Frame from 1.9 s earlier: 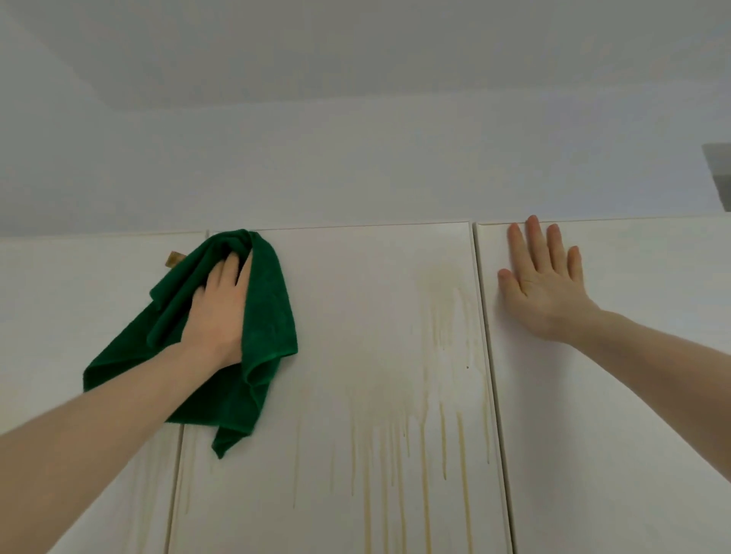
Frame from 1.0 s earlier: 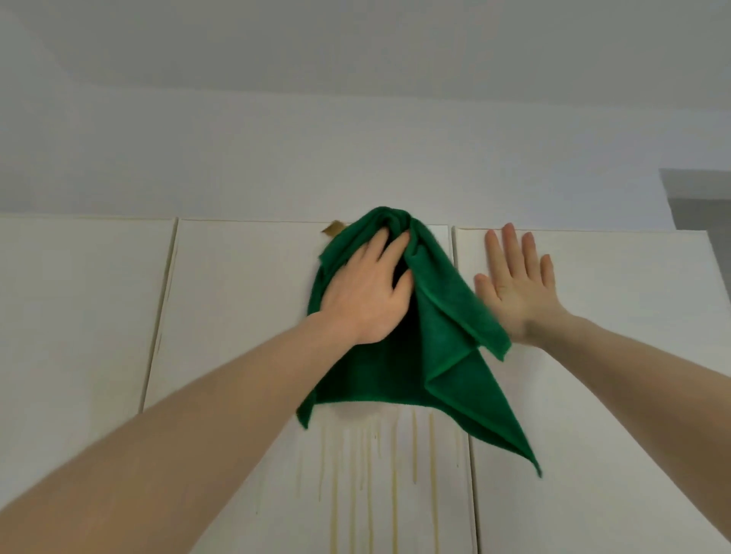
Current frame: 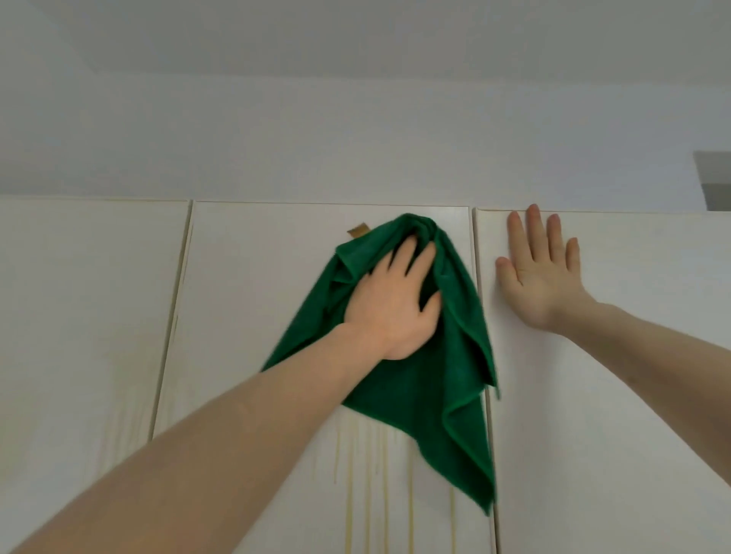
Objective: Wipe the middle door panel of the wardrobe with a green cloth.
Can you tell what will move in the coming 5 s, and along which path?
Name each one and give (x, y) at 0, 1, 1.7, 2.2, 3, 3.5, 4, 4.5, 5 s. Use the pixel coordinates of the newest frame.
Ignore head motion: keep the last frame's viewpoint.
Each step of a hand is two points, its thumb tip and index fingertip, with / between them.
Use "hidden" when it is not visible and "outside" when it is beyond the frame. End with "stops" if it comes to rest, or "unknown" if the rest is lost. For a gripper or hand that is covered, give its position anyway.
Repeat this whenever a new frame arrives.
green cloth: (405, 343) (335, 348) (233, 351) (398, 388) (323, 434) (149, 456) (305, 500) (415, 488) (164, 427)
left hand: (439, 285)/(429, 236) (342, 282)/(331, 239) (294, 302)/(272, 250) (455, 340)/(447, 283) (343, 392)/(336, 326) (215, 419)/(202, 352) (351, 456)/(326, 381) (441, 432)/(436, 368) (235, 383)/(215, 319)
right hand: (503, 258)/(515, 217) (498, 273)/(503, 225) (490, 285)/(499, 240) (489, 285)/(498, 240) (497, 346)/(501, 295) (488, 352)/(503, 298) (488, 351)/(503, 299) (495, 348)/(504, 299) (495, 349)/(503, 300)

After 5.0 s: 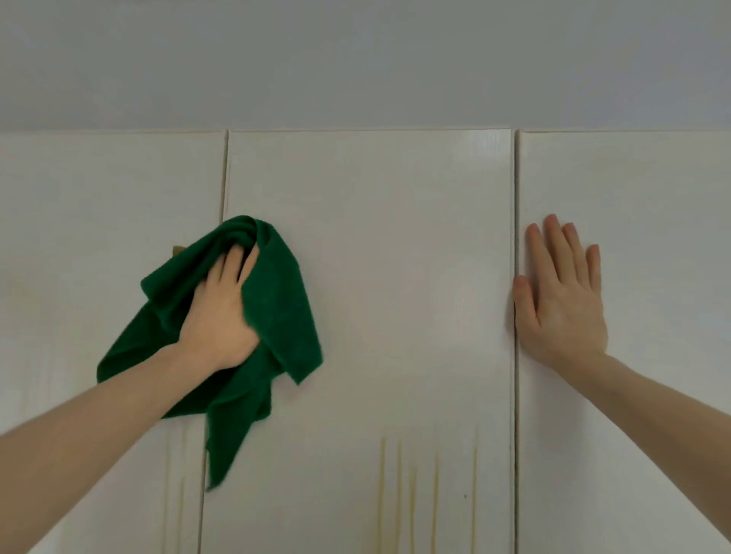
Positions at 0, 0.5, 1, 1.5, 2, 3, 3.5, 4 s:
green cloth: (223, 337) (337, 349) (451, 385) (263, 349) (308, 412) (256, 371) (261, 460) (266, 522)
left hand: (279, 304)/(258, 246) (391, 315)/(373, 254) (484, 342)/(482, 284) (312, 330)/(293, 253) (376, 402)/(349, 311) (301, 354)/(280, 274) (314, 473)/(291, 375) (301, 495)/(295, 416)
right hand: (528, 276)/(541, 228) (527, 276)/(541, 228) (526, 275)/(537, 230) (524, 335)/(528, 288) (524, 334)/(529, 288) (531, 337)/(529, 292) (531, 337)/(530, 291) (529, 380)/(521, 327)

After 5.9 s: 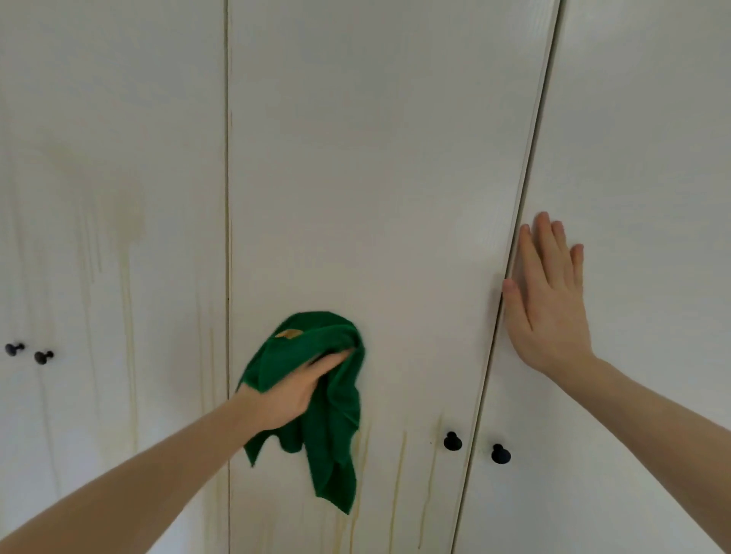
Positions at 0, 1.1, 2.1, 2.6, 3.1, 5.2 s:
green cloth: (311, 394) (263, 344) hidden hidden (274, 420) (318, 484)
left hand: (325, 369)/(351, 344) (285, 314)/(288, 279) unknown
right hand: (516, 277)/(532, 227) (481, 313)/(519, 269) (482, 313)/(519, 269) (489, 320)/(518, 272) (474, 397)/(487, 345) (477, 411)/(501, 364)

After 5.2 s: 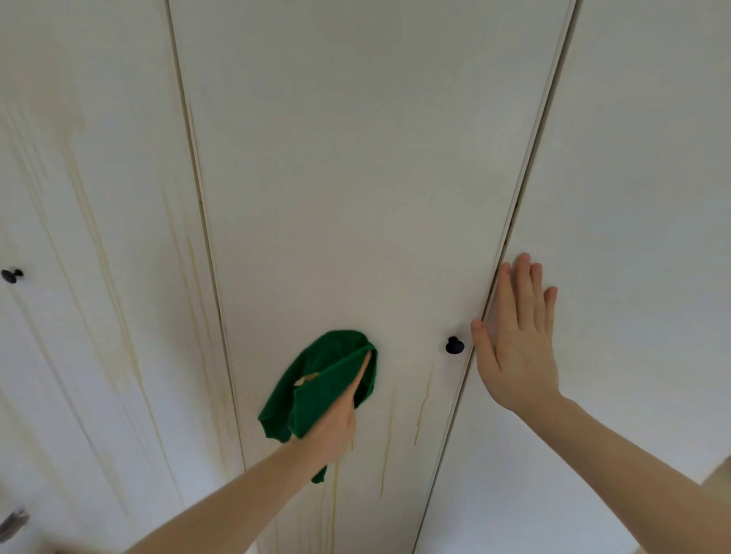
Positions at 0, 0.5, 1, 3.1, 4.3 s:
green cloth: (320, 388) (319, 391) (319, 393) (253, 399) (262, 424)
right hand: (483, 315)/(513, 265) (482, 314)/(512, 264) (481, 312)/(514, 264) (465, 345)/(493, 293) (453, 345)/(496, 299)

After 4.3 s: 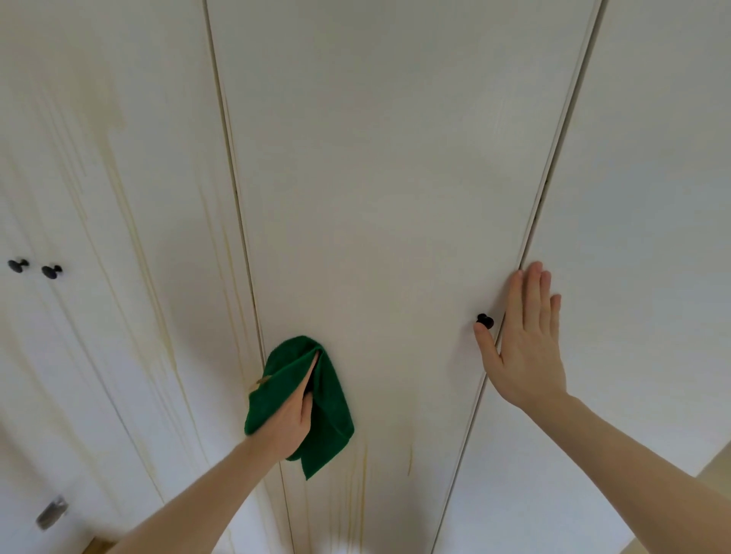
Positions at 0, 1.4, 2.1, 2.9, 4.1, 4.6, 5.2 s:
green cloth: (300, 402) (295, 406) (292, 377) (443, 433) (320, 379) (355, 381) (399, 384)
left hand: (312, 389)/(312, 350) (319, 395)/(310, 355) (316, 360)/(287, 317) (439, 459)/(453, 430) (346, 364)/(337, 319) unknown

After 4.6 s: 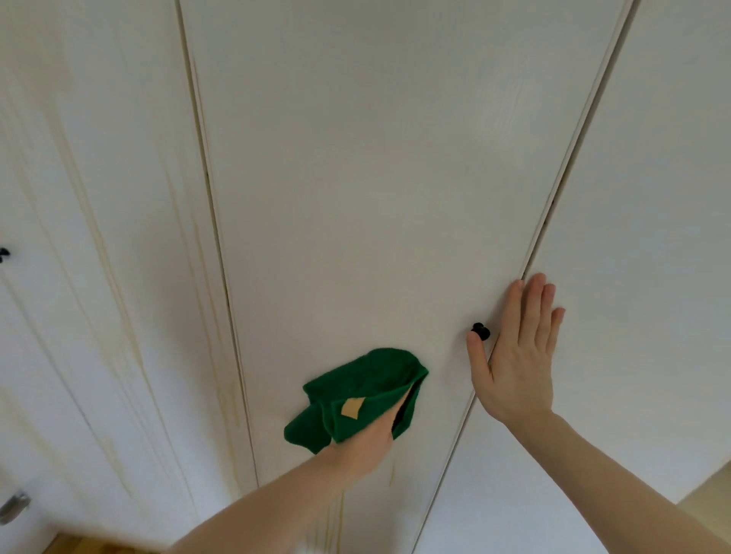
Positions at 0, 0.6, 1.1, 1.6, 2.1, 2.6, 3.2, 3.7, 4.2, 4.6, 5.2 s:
green cloth: (337, 390) (385, 395) (278, 347) (313, 414) (393, 437) (367, 396) (444, 442) (345, 416) (259, 397) (344, 440) (314, 433)
right hand: (478, 327)/(525, 282) (490, 332)/(525, 283) (488, 331)/(525, 282) (479, 341)/(520, 296) (437, 469)/(443, 447) (419, 410)/(438, 399) (475, 405)/(477, 396) (349, 377)/(359, 380) (222, 367)/(225, 360) (343, 423)/(343, 408) (331, 404)/(333, 392)

